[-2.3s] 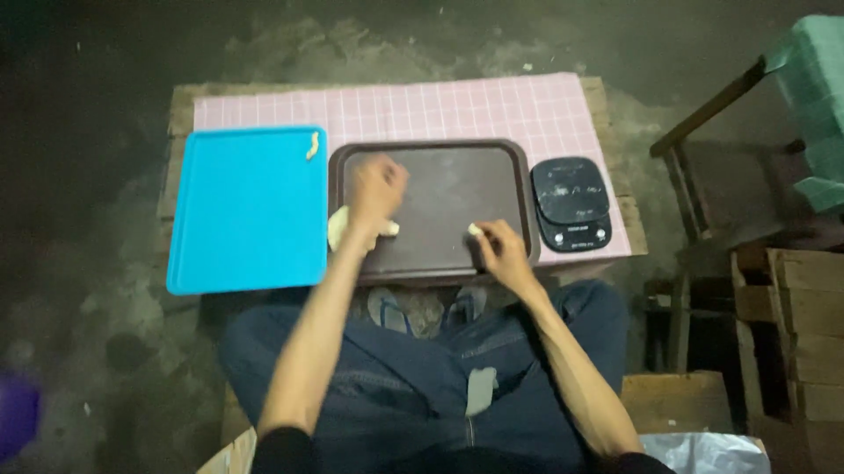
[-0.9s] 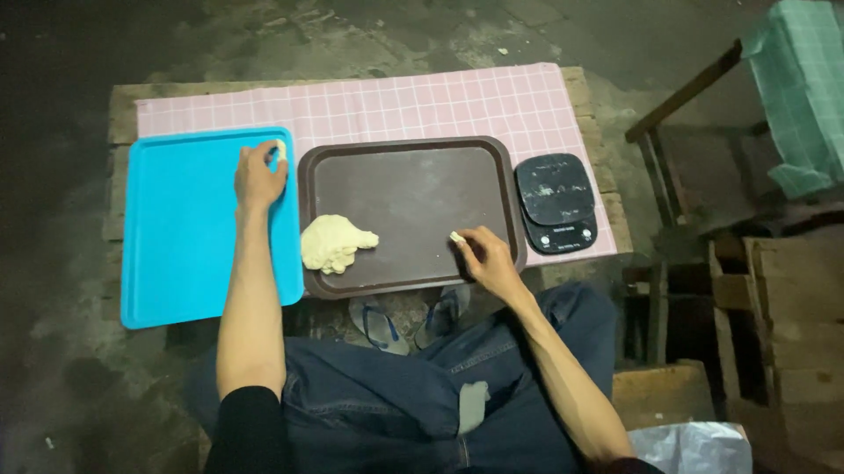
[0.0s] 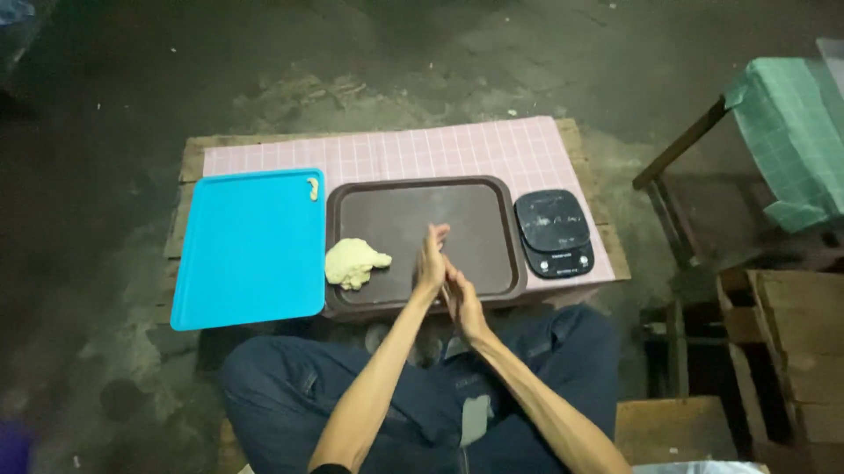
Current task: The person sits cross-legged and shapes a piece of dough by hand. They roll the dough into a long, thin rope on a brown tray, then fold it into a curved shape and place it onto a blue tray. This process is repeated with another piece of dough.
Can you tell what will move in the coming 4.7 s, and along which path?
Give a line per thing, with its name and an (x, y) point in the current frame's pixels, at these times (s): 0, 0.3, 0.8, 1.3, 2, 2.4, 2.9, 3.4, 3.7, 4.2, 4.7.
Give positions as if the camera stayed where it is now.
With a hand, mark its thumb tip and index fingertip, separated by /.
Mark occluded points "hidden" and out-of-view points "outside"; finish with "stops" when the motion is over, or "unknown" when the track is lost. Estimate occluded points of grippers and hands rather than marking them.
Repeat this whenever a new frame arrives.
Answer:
small dough piece rolled into a rope: hidden hidden hidden (471, 257) (470, 264) (426, 268) (427, 265) (450, 268) (503, 268) (504, 273) (493, 278)
left hand: (428, 228)/(447, 227) (487, 268)/(486, 245) (477, 262)/(487, 231) (460, 262)/(470, 247) (453, 257)/(470, 237) (400, 235)/(425, 223) (398, 232)/(420, 218) (430, 224)/(448, 213) (502, 288)/(503, 261) (501, 288)/(507, 263) (506, 265)/(512, 238)
right hand: (456, 270)/(437, 255) (510, 241)/(490, 222) (472, 267)/(452, 249) (497, 238)/(482, 221) (481, 273)/(470, 252) (447, 281)/(439, 257) (450, 285)/(437, 257) (465, 287)/(460, 260) (538, 249)/(510, 229) (536, 253)/(506, 234) (524, 253)/(500, 236)

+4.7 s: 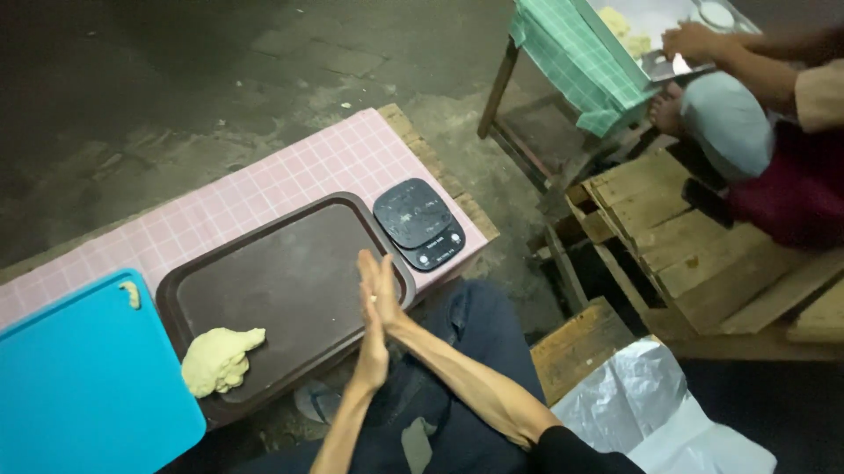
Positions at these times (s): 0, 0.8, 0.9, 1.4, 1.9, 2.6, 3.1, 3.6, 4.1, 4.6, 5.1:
small dough piece rolled into a rope: (373, 299) (340, 302) (368, 290) (382, 302) (358, 299) (373, 294) (383, 290) (328, 289) (333, 292) (334, 292) (311, 259)
left hand: (372, 289)/(371, 254) (319, 291)/(328, 264) (363, 310)/(357, 282) (354, 301)/(358, 273) (334, 284)/(351, 256) (367, 295)/(373, 269) (388, 296)/(382, 289) (320, 286)/(305, 284) (319, 301)/(316, 294) (328, 313)/(300, 297) (334, 320)/(298, 299)
right hand: (393, 258)/(366, 247) (349, 282)/(332, 258) (388, 246)/(370, 227) (400, 262)/(378, 250) (381, 291)/(364, 271) (393, 258)/(374, 244) (409, 239)/(374, 247) (345, 292)/(339, 291) (355, 288)/(347, 284) (325, 320)/(326, 292) (290, 267)/(301, 229)

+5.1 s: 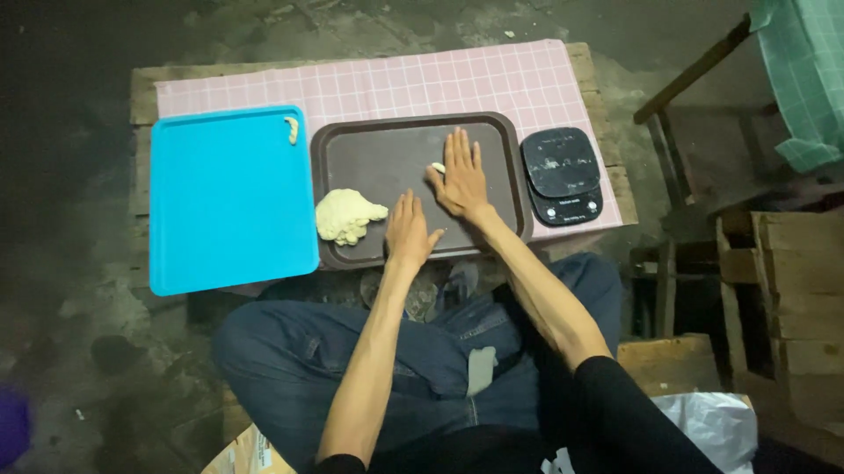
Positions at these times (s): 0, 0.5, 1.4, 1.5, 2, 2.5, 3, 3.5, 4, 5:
small dough piece rolled into a rope: (446, 169) (457, 205) (464, 196) (461, 182) (472, 210) (462, 185) (473, 209) (481, 207) (470, 177) (473, 180)
left hand: (440, 232)/(417, 200) (439, 232)/(416, 199) (442, 230)/(417, 201) (442, 230)/(416, 201) (443, 227)/(417, 200) (442, 230)/(417, 204) (441, 230)/(415, 202) (438, 252)/(415, 204) (447, 247)/(415, 203) (448, 247)/(415, 203)
right hand: (426, 167)/(448, 137) (438, 228)/(453, 202) (445, 211)/(466, 185) (444, 184)/(465, 157) (457, 243)/(475, 212) (443, 175)/(468, 149) (453, 234)/(471, 201) (434, 230)/(448, 201) (409, 168)/(430, 130) (407, 169)/(426, 128)

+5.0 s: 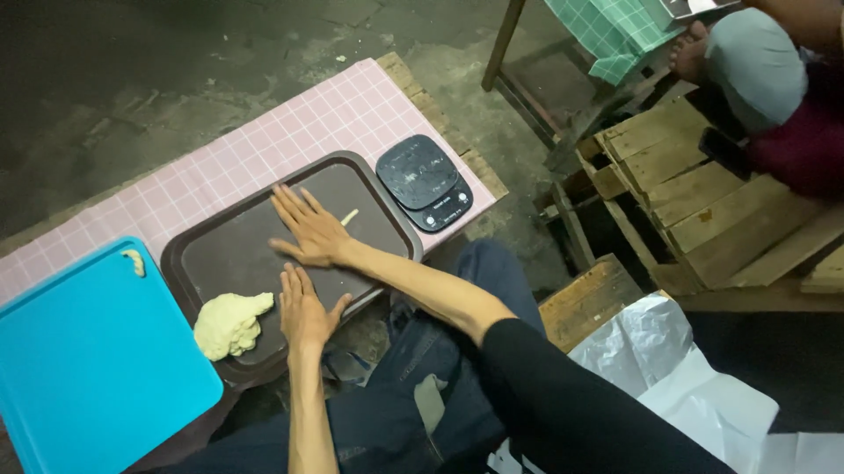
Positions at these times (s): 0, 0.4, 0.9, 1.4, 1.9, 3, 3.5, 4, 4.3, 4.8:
small dough piece rolled into a rope: (342, 224) (366, 251) (344, 226) (364, 250) (350, 235) (357, 238) (354, 236) (360, 247) (368, 253) (345, 228)
right hand: (268, 246)/(269, 197) (325, 301)/(322, 254) (269, 246)/(271, 200) (317, 294)/(317, 251) (282, 268)/(281, 217) (291, 271)/(292, 225) (286, 262)/(283, 218) (300, 283)/(298, 242) (314, 293)/(310, 252) (268, 240)/(267, 198)

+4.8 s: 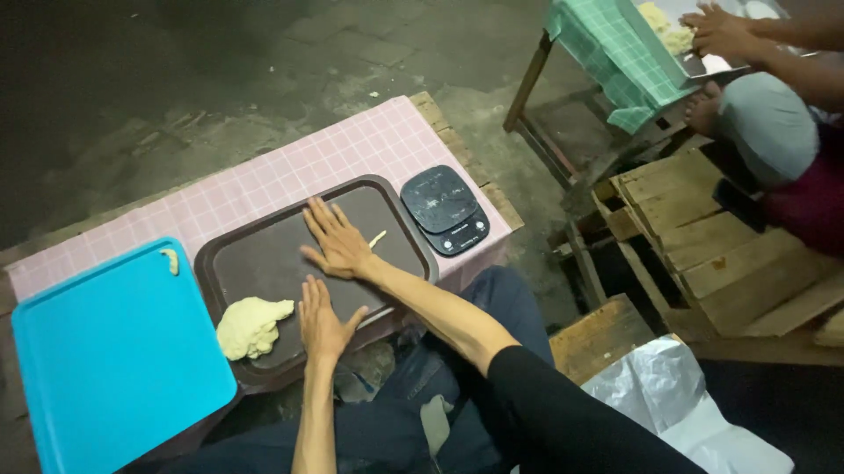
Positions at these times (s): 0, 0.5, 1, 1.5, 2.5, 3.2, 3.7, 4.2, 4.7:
small dough piece rolled into a rope: (371, 245) (388, 280) (372, 245) (387, 282) (379, 281) (373, 280) (355, 270) stops
left hand: (367, 307)/(319, 281) (361, 311)/(318, 281) (363, 307)/(319, 281) (354, 318)/(319, 281) (358, 314)/(328, 281) (362, 290)/(360, 287) (338, 271)/(338, 275) (330, 276)/(335, 278) (334, 280)/(336, 276)
right hand: (300, 250)/(302, 211) (339, 321)/(343, 280) (302, 249)/(304, 212) (344, 317)/(338, 283) (347, 290)/(337, 268) (394, 278)/(394, 272) (371, 264)/(367, 254) (373, 277)/(370, 268) (372, 269)/(369, 266)

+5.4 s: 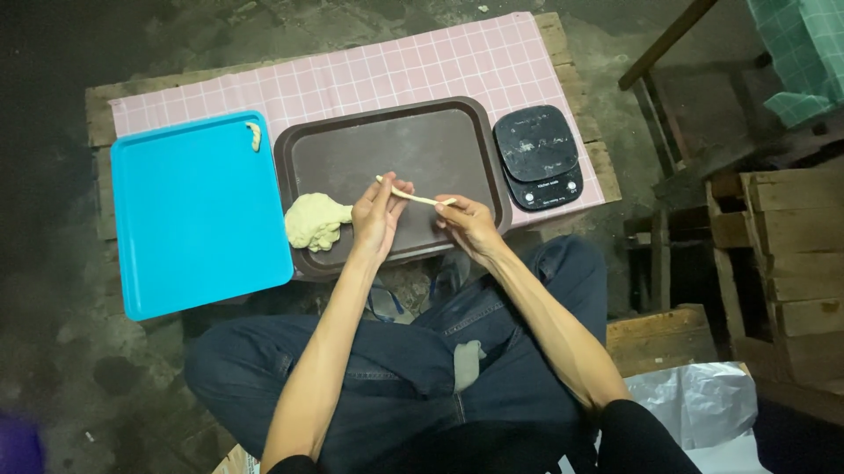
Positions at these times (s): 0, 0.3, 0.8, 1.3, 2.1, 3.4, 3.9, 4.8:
small dough piece rolled into a rope: (415, 199) (417, 212) (423, 221) (427, 228) (433, 225) (424, 234) (425, 233) (423, 226)
left hand: (389, 180)/(395, 175) (392, 178)/(402, 172) (418, 194)/(422, 182) (430, 208)/(435, 204) (434, 222)/(432, 209) (428, 225)/(429, 212) (427, 229)/(425, 209) (419, 234)/(416, 227)
right hand: (435, 208)/(435, 200) (437, 209)/(432, 203) (432, 213)/(434, 201) (433, 218)/(430, 207) (436, 222)/(437, 217) stops

